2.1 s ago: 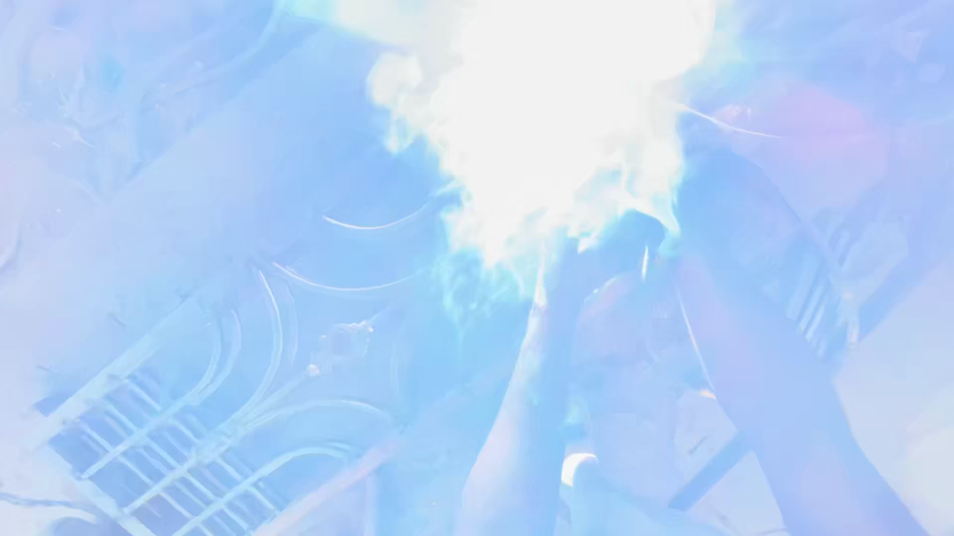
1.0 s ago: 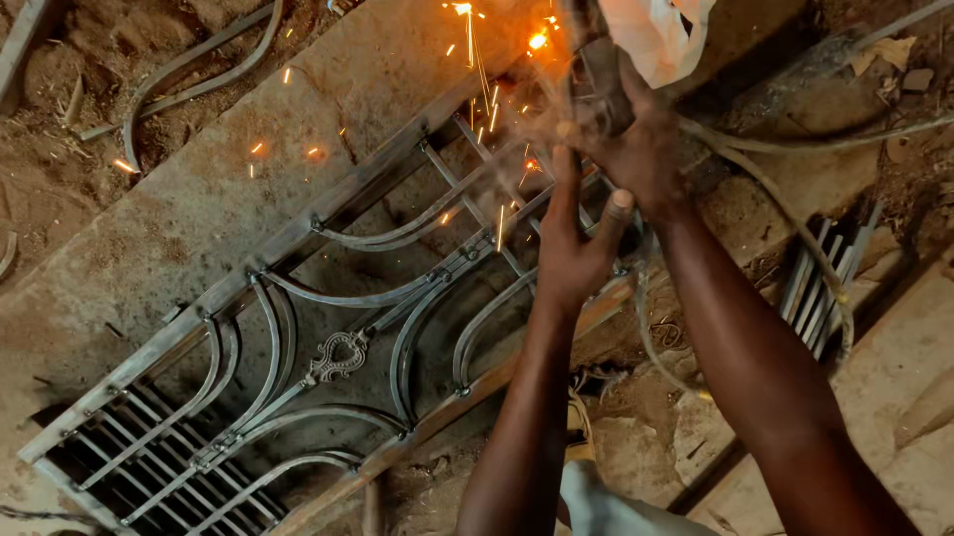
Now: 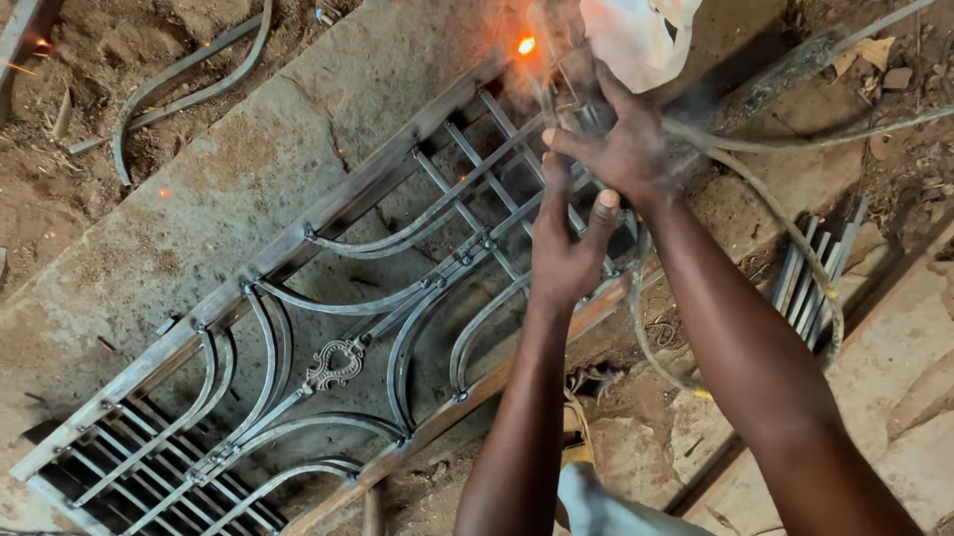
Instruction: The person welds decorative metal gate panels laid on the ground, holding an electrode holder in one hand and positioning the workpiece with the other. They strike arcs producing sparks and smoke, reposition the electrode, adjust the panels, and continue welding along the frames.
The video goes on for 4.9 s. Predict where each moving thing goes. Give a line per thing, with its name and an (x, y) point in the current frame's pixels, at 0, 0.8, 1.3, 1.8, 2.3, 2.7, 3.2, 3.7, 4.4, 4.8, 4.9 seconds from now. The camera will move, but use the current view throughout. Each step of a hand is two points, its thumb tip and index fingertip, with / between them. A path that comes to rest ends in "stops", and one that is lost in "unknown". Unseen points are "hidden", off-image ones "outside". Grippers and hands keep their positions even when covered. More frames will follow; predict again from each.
black electrode holder with cable: (578, 82) (582, 77) (596, 71) (750, 195) (734, 270) (762, 268) (837, 485) (816, 526) outside outside outside
short spent electrode stub: (540, 74) (538, 83) (620, 110) (702, 138) (700, 247) (714, 248) hidden hidden hidden hidden hidden
left hand: (618, 190)/(553, 146) (624, 191)/(573, 140) (633, 212)/(597, 173) (708, 373)/(697, 301) (595, 433)/(586, 391) (576, 435)/(575, 403) (572, 438)/(572, 419) (611, 467)/(610, 448) (271, 373)/(280, 346) (434, 433)/(436, 409) (436, 438)/(437, 412)
right hand: (535, 131)/(593, 33) (544, 125)/(586, 33) (568, 120)/(598, 54) (724, 244)/(758, 188) (706, 287)/(756, 253) (723, 290)/(792, 259) (856, 457)/(832, 448) outside (752, 517)/(803, 518) (583, 506)/(588, 503) (589, 502)/(592, 499)

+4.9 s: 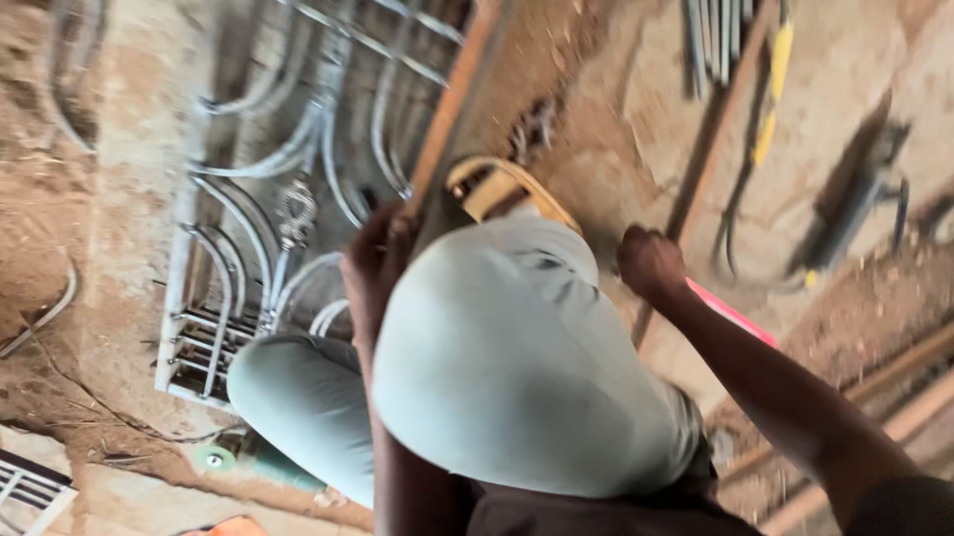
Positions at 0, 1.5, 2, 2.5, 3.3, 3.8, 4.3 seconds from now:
black electrode holder with cable: (856, 201) (840, 200) (826, 157) (533, 44) (517, 22) (524, 3) outside
long welding electrode rod: hidden (475, 84) (454, 100) (368, 95) (328, 134) (361, 109) (353, 33)
left hand: (399, 226)/(400, 212) (411, 170)/(414, 158) (388, 168)/(382, 158) (316, 174)/(303, 174) (292, 180)/(279, 186) (327, 146)/(311, 154) (320, 113)/(302, 96)
right hand: (610, 260)/(614, 257) (812, 196)/(840, 216) (846, 156)/(811, 133) (604, 109)/(543, 77) (562, 97)/(540, 26) (568, 70)/outside (546, 16)/outside

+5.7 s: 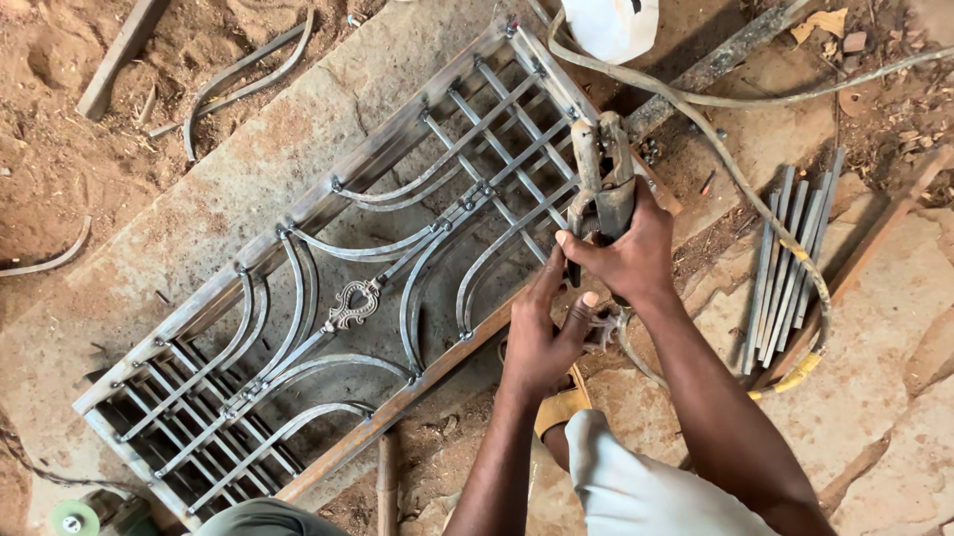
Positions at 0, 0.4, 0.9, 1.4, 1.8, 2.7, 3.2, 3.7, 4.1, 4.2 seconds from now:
long welding electrode rod: (549, 82) (573, 79) (564, 69) (563, 77) (558, 71) (553, 68) (558, 68) (563, 86) (552, 74) (551, 75)

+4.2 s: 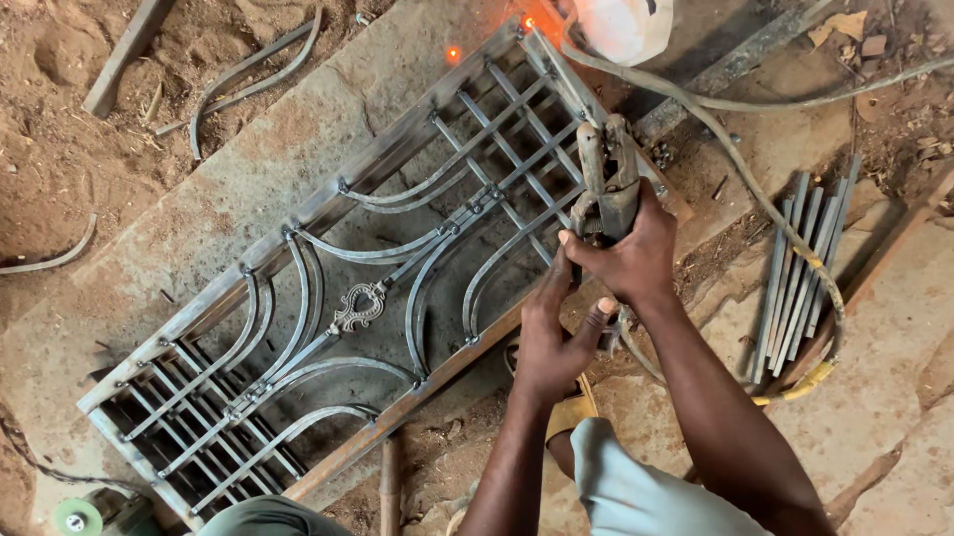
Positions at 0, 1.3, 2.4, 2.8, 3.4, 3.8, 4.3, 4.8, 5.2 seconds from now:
long welding electrode rod: (562, 77) (585, 79) (564, 77) (573, 93) (562, 77) stops

